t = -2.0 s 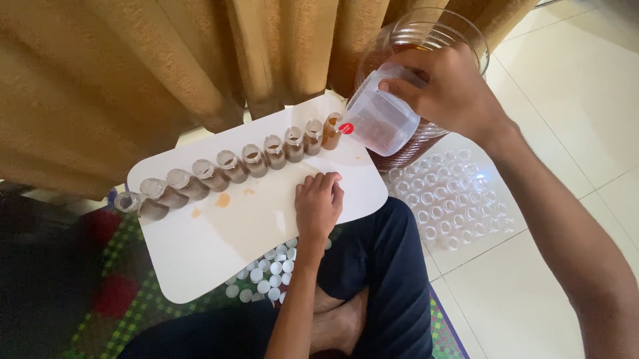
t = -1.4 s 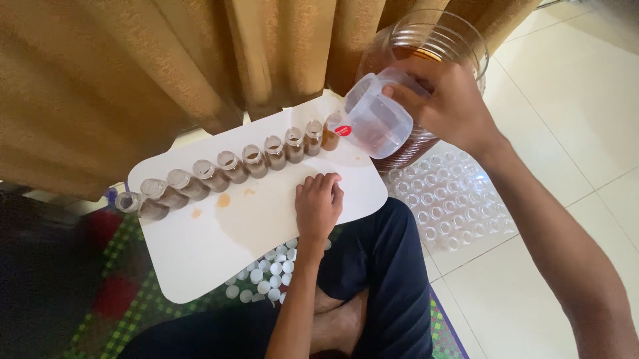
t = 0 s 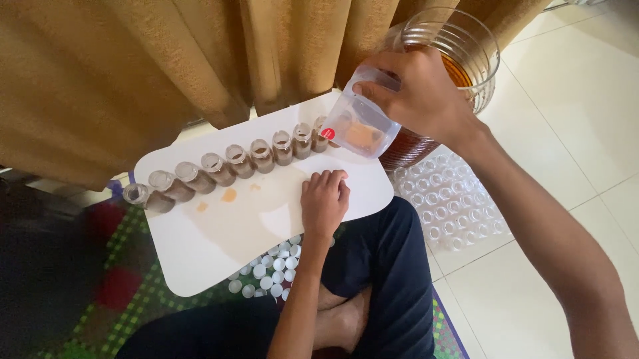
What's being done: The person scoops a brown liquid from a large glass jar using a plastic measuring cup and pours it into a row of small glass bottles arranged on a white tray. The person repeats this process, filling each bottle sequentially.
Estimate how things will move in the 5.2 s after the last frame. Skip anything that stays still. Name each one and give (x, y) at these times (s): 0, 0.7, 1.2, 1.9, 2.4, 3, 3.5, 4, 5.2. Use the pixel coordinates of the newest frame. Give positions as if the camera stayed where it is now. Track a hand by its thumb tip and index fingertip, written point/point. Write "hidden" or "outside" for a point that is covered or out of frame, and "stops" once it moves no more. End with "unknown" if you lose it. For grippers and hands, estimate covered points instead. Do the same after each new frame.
clear plastic measuring cup with red sticker: (363, 119) (360, 118) (355, 117) (350, 117) (356, 115) (464, 48) (424, 89) (434, 73) (427, 78)
right hand: (360, 84)/(359, 74) (352, 81)/(353, 77) (343, 77)/(345, 74) (332, 76)/(340, 75) (351, 70)/(350, 70) (494, 17)/(506, 9) (425, 74)/(411, 64) (437, 72)/(426, 55) (436, 64)/(427, 48)

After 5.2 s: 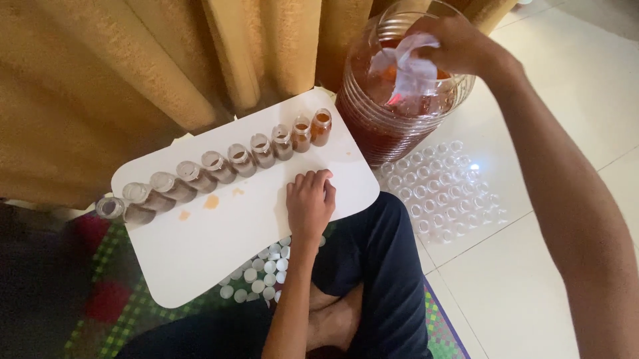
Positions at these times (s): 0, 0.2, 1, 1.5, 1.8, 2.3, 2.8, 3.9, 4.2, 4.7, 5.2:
clear plastic measuring cup with red sticker: (406, 71) (408, 63) (428, 51) (435, 28) (368, 82) (350, 115) (347, 122) stops
right hand: (414, 55)/(404, 40) (435, 45)/(422, 22) (469, 22)/(468, 17) outside/(508, 3) (434, 46)/(424, 34) (382, 97)/(387, 79) (369, 105)/(373, 83) (361, 102)/(365, 81) (360, 100)/(364, 79) (358, 101)/(362, 79) (359, 104)/(364, 85)

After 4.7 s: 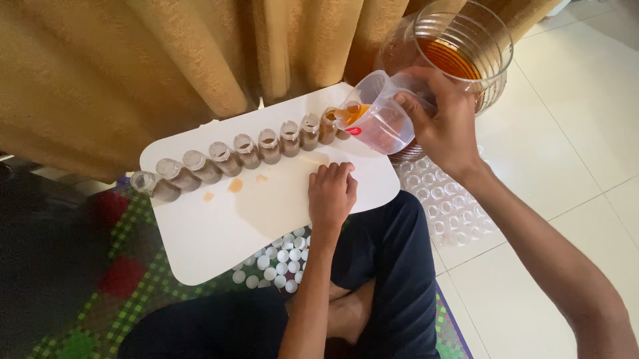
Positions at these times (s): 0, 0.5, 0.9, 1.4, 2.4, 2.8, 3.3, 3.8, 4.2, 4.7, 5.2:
clear plastic measuring cup with red sticker: (377, 113) (377, 113) (377, 116) (375, 116) (375, 110) (358, 116) stops
left hand: (351, 175)/(350, 169) (349, 175)/(349, 170) (352, 175)/(350, 169) (350, 174)/(351, 170) (347, 174)/(351, 170) (353, 174)/(351, 170) (351, 174)/(351, 171) (350, 173)/(350, 172) (316, 184)/(321, 183) (304, 188)/(306, 185) (305, 188)/(306, 184)
right hand: (396, 92)/(402, 71) (396, 95)/(402, 78) (398, 95)/(402, 76) (394, 94)/(397, 72) (395, 93)/(402, 73) (376, 100)/(380, 75) (368, 101)/(370, 77) stops

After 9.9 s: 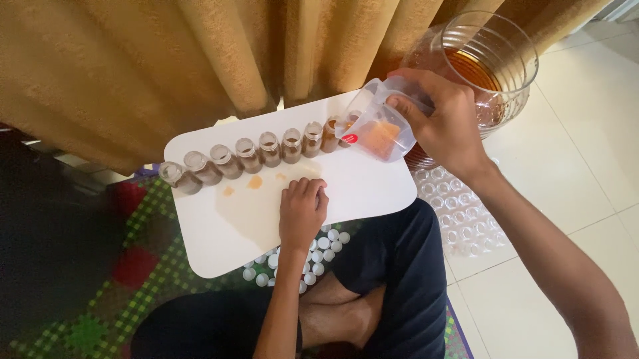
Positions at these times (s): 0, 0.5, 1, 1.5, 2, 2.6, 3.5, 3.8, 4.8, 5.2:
clear plastic measuring cup with red sticker: (377, 121) (377, 121) (373, 118) (354, 126) stops
right hand: (388, 96)/(392, 75) (388, 97)/(393, 76) (395, 96)/(396, 74) (362, 100)/(365, 82) (354, 97)/(356, 77) (354, 96)/(356, 74) (359, 93)/(361, 78) (361, 93)/(360, 73) (365, 93)/(370, 73) (362, 97)/(367, 81)

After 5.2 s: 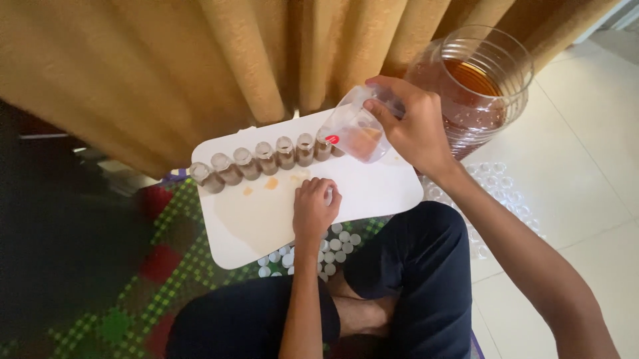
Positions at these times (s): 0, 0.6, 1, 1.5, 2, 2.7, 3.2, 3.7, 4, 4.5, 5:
clear plastic measuring cup with red sticker: (359, 125) (358, 123) (358, 125) (359, 125) (357, 126) (356, 126) (353, 126) (351, 125) (348, 123) (344, 122) (364, 126)
right hand: (367, 100)/(371, 87) (365, 99)/(367, 83) (364, 98)/(364, 83) (363, 95)/(362, 83) (360, 97)/(360, 85) (357, 96)/(357, 84) (352, 96)/(354, 85) (345, 97)/(349, 80) (340, 93)/(343, 82) (331, 86)/(335, 82) (372, 93)/(372, 80)

